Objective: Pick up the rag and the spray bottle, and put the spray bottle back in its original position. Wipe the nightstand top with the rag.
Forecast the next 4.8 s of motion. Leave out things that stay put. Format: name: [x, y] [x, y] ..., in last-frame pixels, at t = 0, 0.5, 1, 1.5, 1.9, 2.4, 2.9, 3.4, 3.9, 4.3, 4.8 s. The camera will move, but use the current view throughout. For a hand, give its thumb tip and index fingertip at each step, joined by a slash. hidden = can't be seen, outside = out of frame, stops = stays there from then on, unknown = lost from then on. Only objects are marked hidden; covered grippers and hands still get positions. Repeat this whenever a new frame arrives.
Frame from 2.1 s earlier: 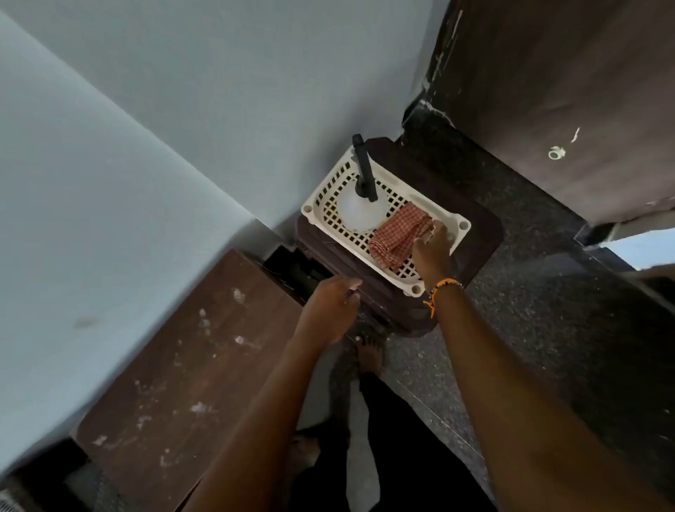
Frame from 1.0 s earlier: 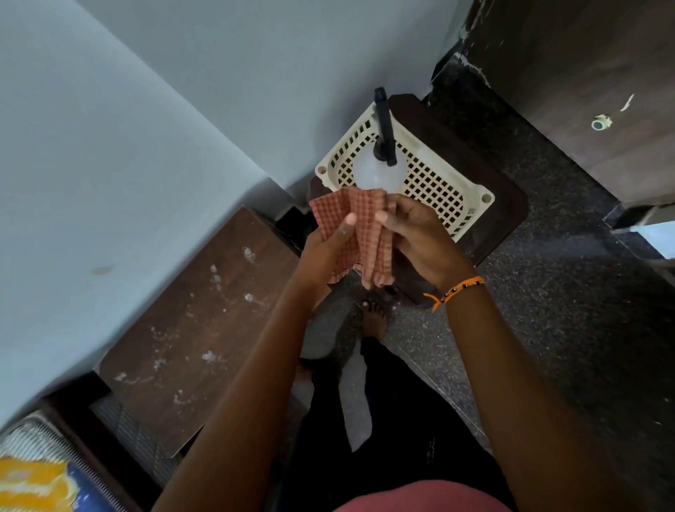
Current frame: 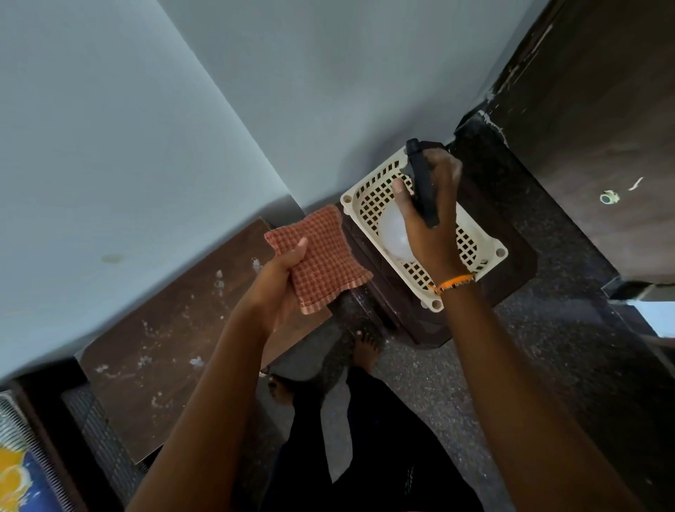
red checkered rag: [320, 258] [297, 238] [284, 244] [278, 241] [286, 258] [315, 265] [316, 300] [212, 408] [125, 410] [145, 426] [134, 428]
white spray bottle with black nozzle: [409, 211] [362, 309] [352, 309] [354, 330] [385, 265] [396, 201] [395, 206] [395, 206] hidden hidden hidden
left hand: [309, 246]/[324, 237] [274, 213]/[307, 216] [255, 216]/[291, 219] [246, 216]/[282, 216] [255, 234]/[290, 233] [293, 239]/[323, 246] [303, 278]/[321, 280] [202, 404]/[207, 394] [140, 482]/[144, 471] [151, 472]/[125, 463] [139, 489]/[129, 460]
right hand: [395, 181]/[412, 169] [325, 266]/[336, 274] [319, 265]/[319, 262] [316, 280]/[313, 279] [370, 213]/[370, 215] [387, 172]/[395, 190] [365, 258]/[365, 256] [210, 397]/[222, 382] [138, 416]/[131, 403] [149, 432]/[141, 413] [131, 457]/[118, 435]

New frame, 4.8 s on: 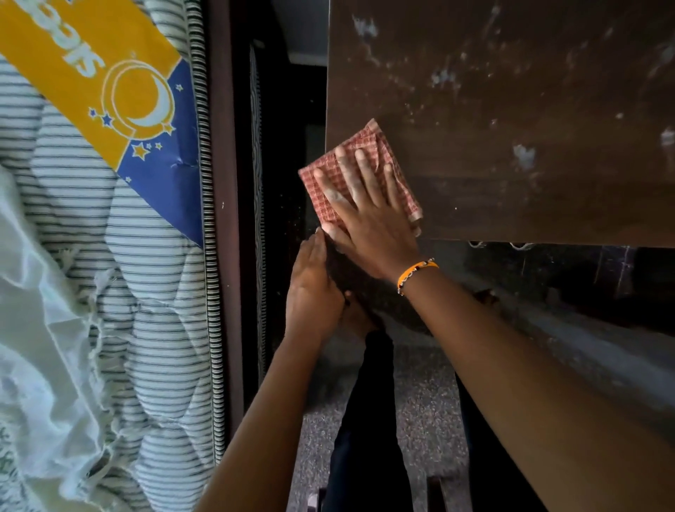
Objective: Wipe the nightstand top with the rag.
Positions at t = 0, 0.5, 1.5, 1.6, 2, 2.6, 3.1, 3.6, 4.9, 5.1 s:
red checkered rag: [360, 182] [496, 208] [481, 147] [438, 126] outside [599, 21] [577, 161] [412, 159] [518, 218] [597, 219]
left hand: [325, 278]/[321, 223] [341, 274]/[327, 214] [384, 229]/[347, 144] [386, 230]/[345, 157] [391, 228]/[374, 152] [398, 239]/[388, 149] [397, 240]/[389, 147] [379, 270]/[345, 202] [435, 298]/[442, 239] [484, 295]/[503, 231]
right hand: [324, 221]/[323, 172] [452, 215]/[476, 176] [434, 166]/[439, 125] [399, 161]/[391, 123] [332, 27]/outside [553, 35]/outside [535, 168]/[553, 127] [381, 193]/[373, 151] [478, 244]/[491, 198] [552, 246]/[565, 201]

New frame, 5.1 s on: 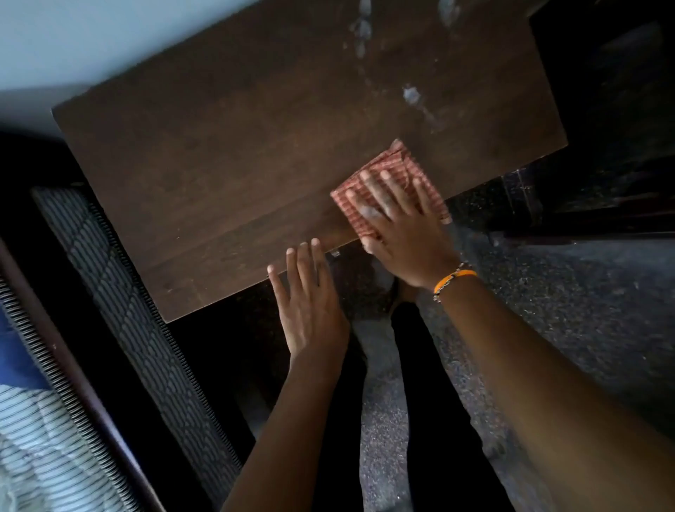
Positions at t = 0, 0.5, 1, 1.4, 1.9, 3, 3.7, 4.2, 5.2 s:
red checkered rag: [390, 195] [540, 125] [402, 158] [395, 156] [386, 106] [322, 49] outside [530, 106] [511, 132]
left hand: [326, 309]/[308, 248] [371, 256]/[361, 208] [373, 266]/[363, 213] [376, 258]/[361, 212] [364, 224]/[341, 159] [386, 247]/[330, 161] [422, 227]/[376, 131] [424, 217]/[383, 117] [385, 303]/[363, 239]
right hand: [367, 237]/[354, 193] [491, 142]/[519, 99] [391, 197]/[363, 169] [425, 159]/[404, 149] [366, 149]/[344, 111] [306, 94]/[279, 53] outside [493, 124]/[505, 80] [477, 166]/[470, 125]

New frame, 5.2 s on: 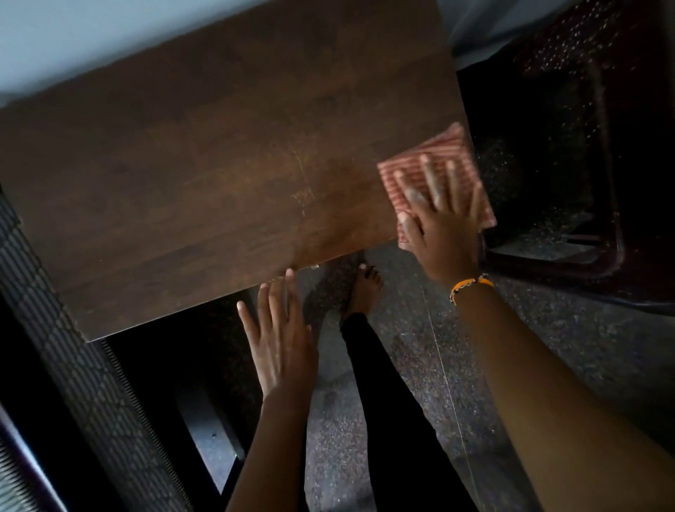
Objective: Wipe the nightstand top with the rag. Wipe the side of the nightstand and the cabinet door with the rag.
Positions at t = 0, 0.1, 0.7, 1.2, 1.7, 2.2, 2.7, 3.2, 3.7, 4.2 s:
red checkered rag: [436, 188] [440, 200] [259, 263] [127, 307] [188, 293] [97, 332] [169, 323] [249, 331] [225, 290] [169, 307]
left hand: [307, 338]/[287, 277] [294, 341]/[275, 284] [184, 383]/[144, 345] [151, 389]/[131, 355] [157, 361]/[110, 335] [150, 349]/[130, 318] [147, 348]/[125, 314] [167, 335]/[141, 315] [166, 328]/[144, 311] [165, 324]/[148, 306]
right hand: [404, 216]/[400, 175] [407, 217]/[416, 176] [263, 306]/[228, 262] [145, 335]/[104, 313] [201, 302]/[162, 302] [100, 344]/[76, 347] [177, 320]/[150, 326] [260, 336]/[255, 324] [230, 296]/[225, 286] [180, 308]/[153, 311]

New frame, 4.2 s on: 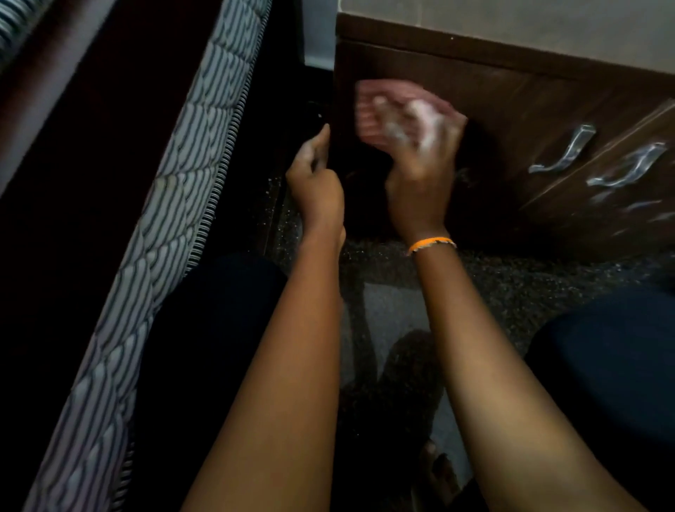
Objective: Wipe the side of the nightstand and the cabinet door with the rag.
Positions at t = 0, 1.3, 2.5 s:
red checkered rag: [406, 114] [367, 157] [413, 175]
left hand: [328, 176]/[326, 139] [290, 166]/[323, 137] [301, 208]/[329, 180]
right hand: [404, 136]/[386, 101] [363, 173]/[340, 150] [413, 194]/[387, 167]

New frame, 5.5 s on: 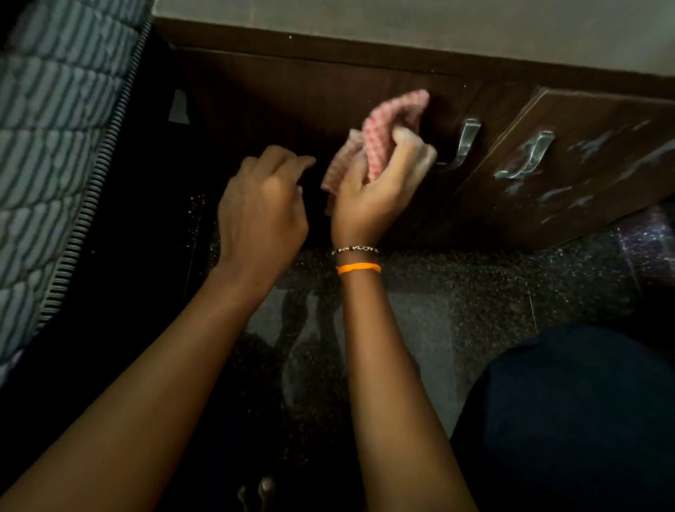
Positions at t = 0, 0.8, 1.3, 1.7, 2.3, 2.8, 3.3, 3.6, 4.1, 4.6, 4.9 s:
red checkered rag: [374, 143] [475, 125] [492, 129] [475, 159] [459, 150] [422, 208] [399, 183] [402, 186] [414, 245] [464, 172] [475, 158]
left hand: [293, 185]/[309, 153] [328, 205]/[346, 132] [383, 220]/[423, 155] [390, 216]/[431, 158] [383, 194]/[391, 181] [349, 194]/[382, 150] [352, 181]/[362, 138] [342, 196]/[363, 141] [334, 192]/[369, 139] [395, 214]/[443, 156] [403, 210]/[444, 156]
right hand: [374, 158]/[392, 147] [487, 124]/[513, 97] [481, 150]/[501, 118] [467, 180]/[478, 137] [460, 187]/[460, 144] [425, 211]/[438, 179] [417, 166]/[418, 175] [412, 159]/[418, 173] [425, 224]/[432, 228] [463, 193]/[471, 167] [470, 178]/[476, 157]

